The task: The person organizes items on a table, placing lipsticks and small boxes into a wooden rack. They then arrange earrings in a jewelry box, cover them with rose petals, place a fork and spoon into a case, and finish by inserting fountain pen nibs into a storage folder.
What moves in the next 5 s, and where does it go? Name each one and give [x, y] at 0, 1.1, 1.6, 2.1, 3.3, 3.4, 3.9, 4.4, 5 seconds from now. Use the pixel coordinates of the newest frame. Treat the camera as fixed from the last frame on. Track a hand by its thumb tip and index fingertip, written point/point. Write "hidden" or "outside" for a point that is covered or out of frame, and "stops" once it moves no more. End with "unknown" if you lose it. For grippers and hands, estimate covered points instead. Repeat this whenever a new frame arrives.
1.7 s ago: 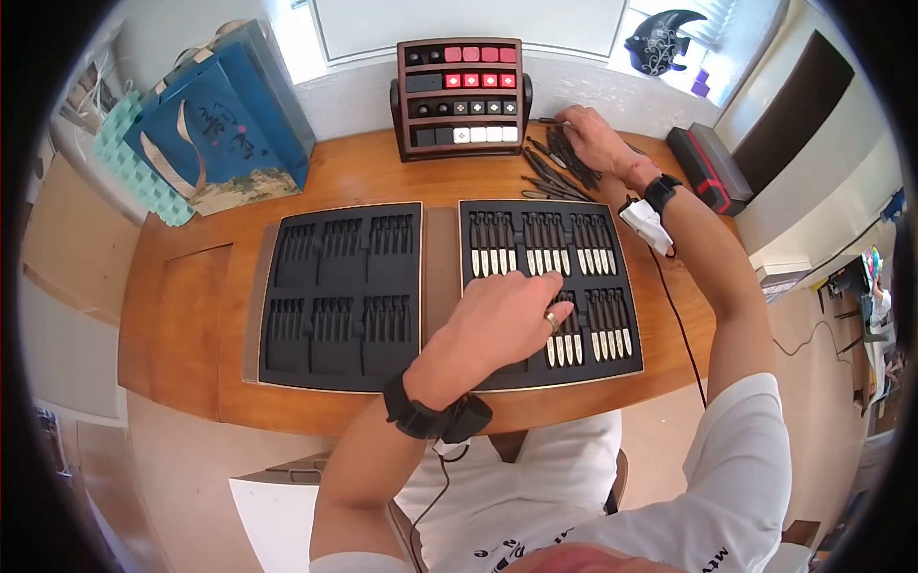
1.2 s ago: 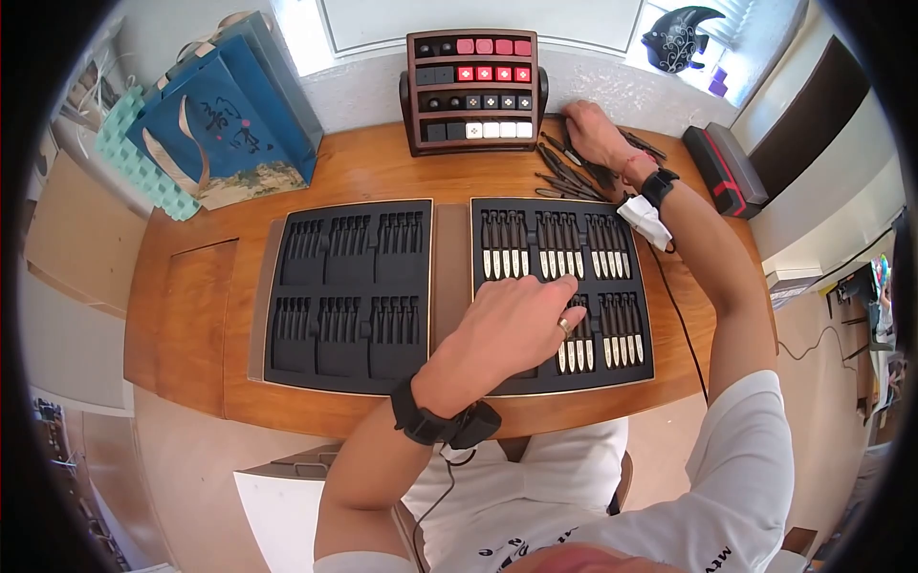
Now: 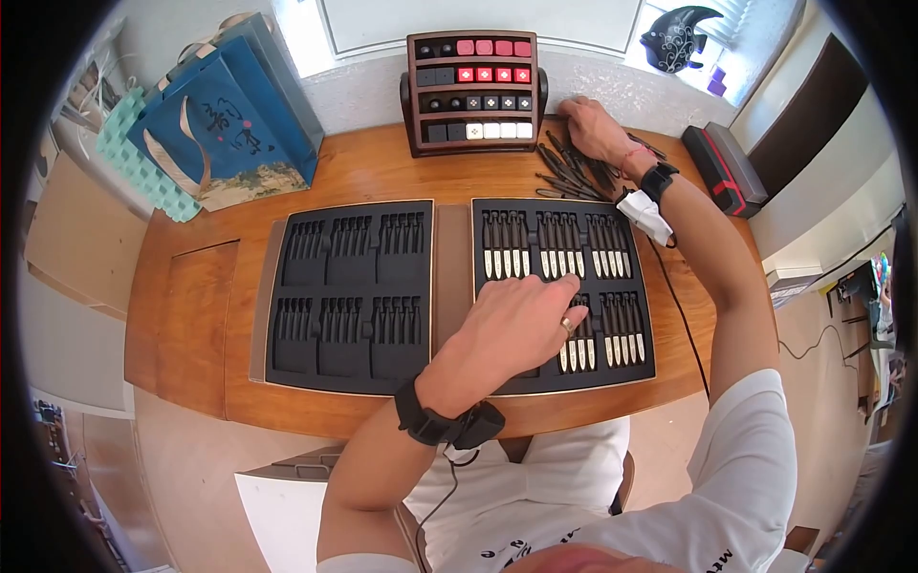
dark pen nib with silver tip: hidden hidden hidden hidden hidden hidden [574, 236] [572, 269] [562, 337]
right hand: [575, 120]/[563, 113] [635, 124]/[626, 120] [620, 148]/[614, 146] [647, 194]/[653, 177] [591, 252]/[584, 234] [588, 250]/[581, 232] [615, 220]/[600, 207] [609, 235]/[595, 235] [585, 280]/[581, 270]

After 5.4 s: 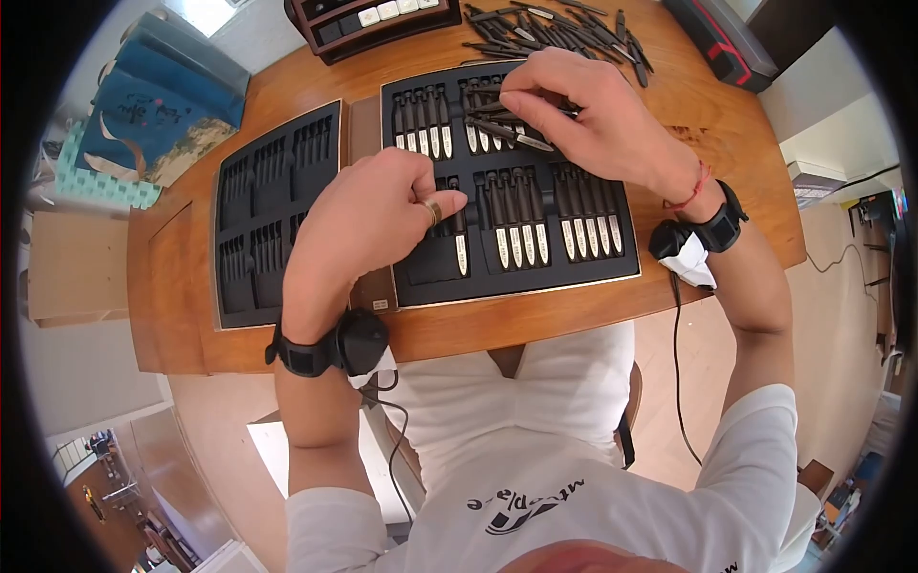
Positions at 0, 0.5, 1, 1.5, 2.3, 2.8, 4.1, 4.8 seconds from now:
dark pen nib with silver tip: [512, 136] [495, 130] [493, 129] [471, 196] [458, 207] [460, 213] [443, 225] [447, 233]
left hand: [452, 200]/[409, 210] [455, 183]/[417, 201] [478, 139]/[462, 164] [470, 161]/[455, 171] [497, 226]/[473, 176] [487, 233]/[469, 197] [443, 189]/[433, 201] [438, 197]/[415, 209]
right hand: [514, 107]/[514, 95] [517, 132]/[539, 123] [523, 147]/[537, 136] [514, 98]/[529, 96] [530, 75]/[548, 76] [543, 112]/[550, 100] [524, 96]/[531, 88] [522, 103]/[534, 99]

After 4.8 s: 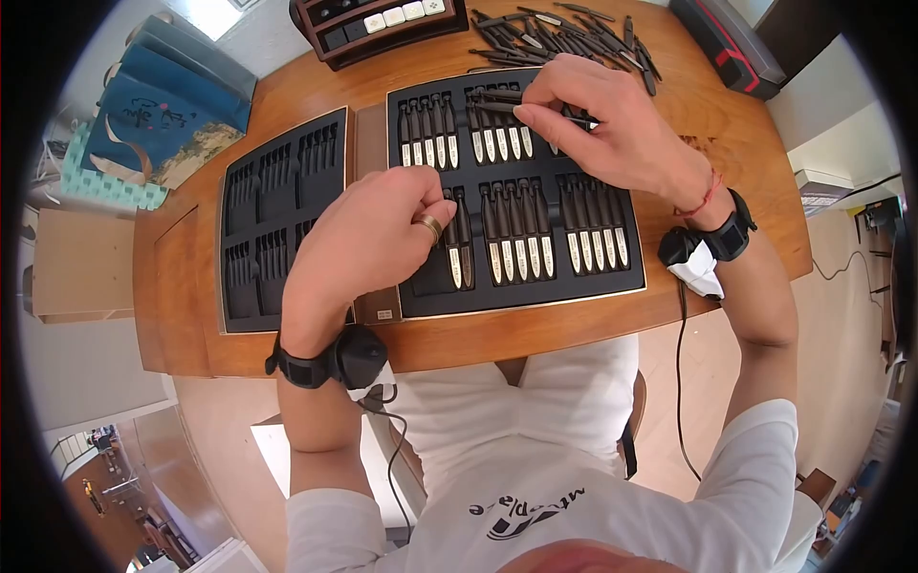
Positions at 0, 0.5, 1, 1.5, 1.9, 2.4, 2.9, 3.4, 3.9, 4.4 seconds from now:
dark pen nib with silver tip: hidden hidden hidden hidden [510, 110] [499, 110] [497, 99] [494, 95] [476, 124] [437, 217]
left hand: [443, 208]/[419, 220] [444, 228]/[425, 233] [461, 245]/[433, 248] [483, 260]/[463, 241] [487, 258]/[468, 224] [480, 257]/[468, 217] [481, 255]/[476, 214] [484, 254]/[475, 214] [477, 117]/[478, 133] [461, 164]/[439, 188]
right hand: [528, 114]/[541, 109] [527, 114]/[534, 106] [528, 111]/[536, 104] [537, 95]/[546, 88] [548, 80]/[560, 73] [533, 119]/[538, 109] [533, 110]/[541, 103] [532, 107]/[542, 101] [502, 137]/[503, 142] [532, 92]/[535, 91]

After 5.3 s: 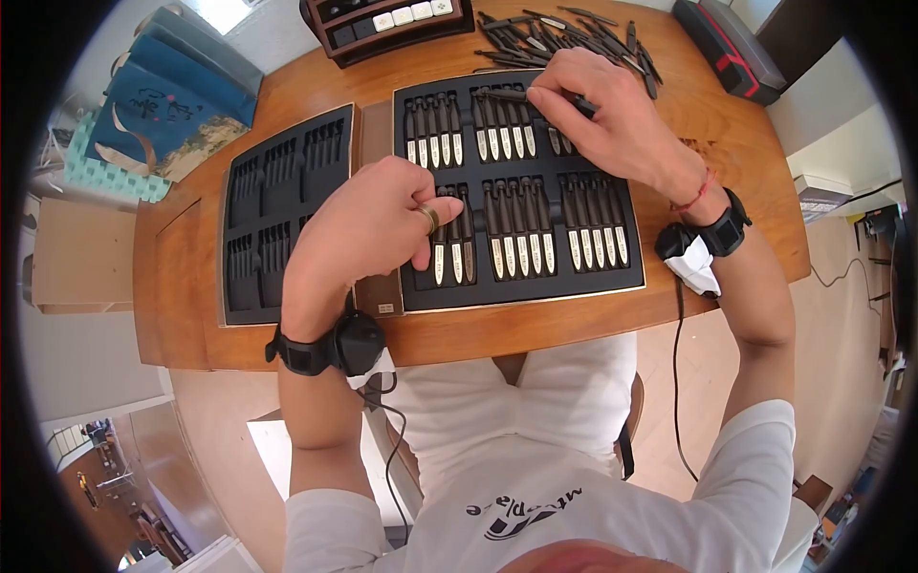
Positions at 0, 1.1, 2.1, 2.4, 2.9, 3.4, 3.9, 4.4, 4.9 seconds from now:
dark pen nib with silver tip: [505, 95] [505, 95] [528, 85] [497, 100] [441, 198] [430, 236] [430, 242] stops
left hand: [454, 208]/[422, 237] [434, 227]/[407, 235] [444, 246]/[430, 209] [453, 136]/[441, 163] [441, 183]/[433, 201] [426, 230]/[423, 212] [432, 235]/[431, 183] [427, 217]/[392, 210] [427, 239]/[409, 235]
right hand: [539, 98]/[545, 95] [553, 93]/[558, 80] [559, 104]/[563, 94] [533, 119]/[537, 99] [511, 131]/[524, 120] [518, 124]/[528, 119] [520, 125]/[531, 120] [523, 122]/[533, 117] [561, 106]/[577, 105]

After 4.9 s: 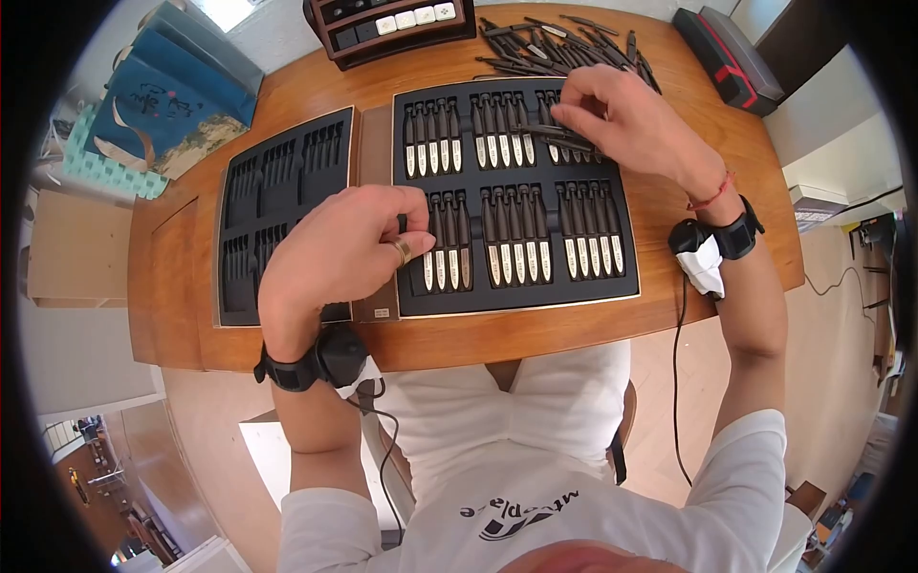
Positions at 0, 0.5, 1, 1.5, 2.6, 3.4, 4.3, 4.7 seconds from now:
dark pen nib with silver tip: [554, 135] [546, 134] [550, 127] [496, 205] [415, 253] stops
dark pen nib with silver tip: hidden hidden hidden hidden [541, 124] [541, 124] [552, 100] [558, 78]
left hand: [425, 244]/[408, 240] [429, 207]/[410, 218] [438, 172]/[424, 184] [493, 206]/[492, 181] [415, 229]/[398, 232] [408, 233]/[399, 216] [412, 206]/[396, 201] [417, 207]/[400, 201]
right hand: [561, 114]/[577, 114] [572, 140]/[588, 129] [580, 155]/[590, 140] [512, 168]/[510, 172] [536, 102]/[545, 117] [541, 101]/[552, 112] [561, 109]/[573, 102] [566, 91]/[579, 88]

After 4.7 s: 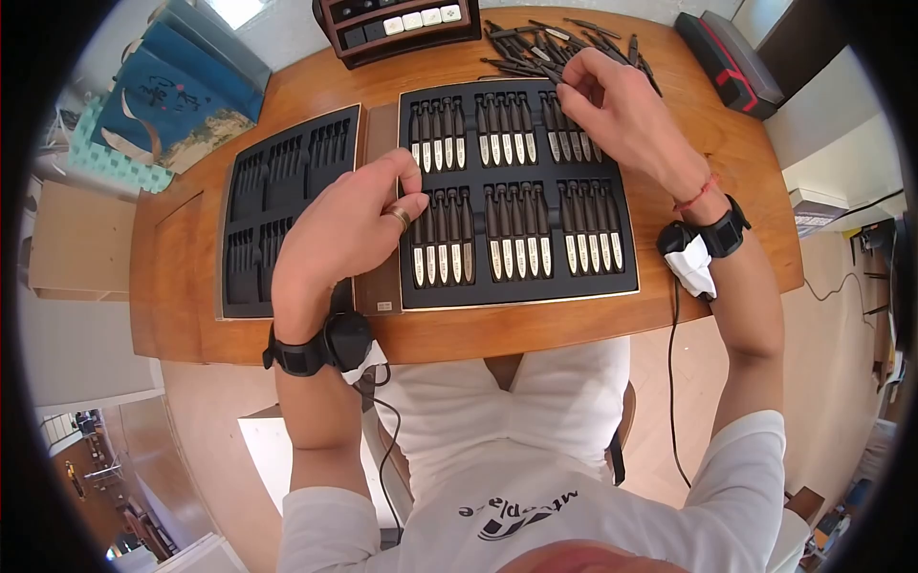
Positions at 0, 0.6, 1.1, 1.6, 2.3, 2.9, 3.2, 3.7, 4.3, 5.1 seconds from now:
dark pen nib with silver tip: [556, 79] [578, 62] [581, 62] [581, 63] [581, 64] [587, 62] [584, 60] [579, 66] stops
left hand: [418, 202]/[401, 195] [452, 235]/[448, 201] [461, 284]/[474, 216] [464, 280]/[468, 210] [483, 263]/[484, 205] [531, 273]/[526, 206] [519, 267]/[526, 212] [456, 279]/[463, 210] [463, 279]/[465, 208] [418, 275]/[421, 223]
right hand: [565, 91]/[578, 88] [581, 70]/[593, 69] [587, 74]/[599, 71] [589, 75]/[598, 71] [585, 75]/[597, 72] [590, 74]/[602, 71] [588, 75]/[600, 72] [585, 75]/[598, 71] [581, 78]/[593, 72] [578, 83]/[589, 75]

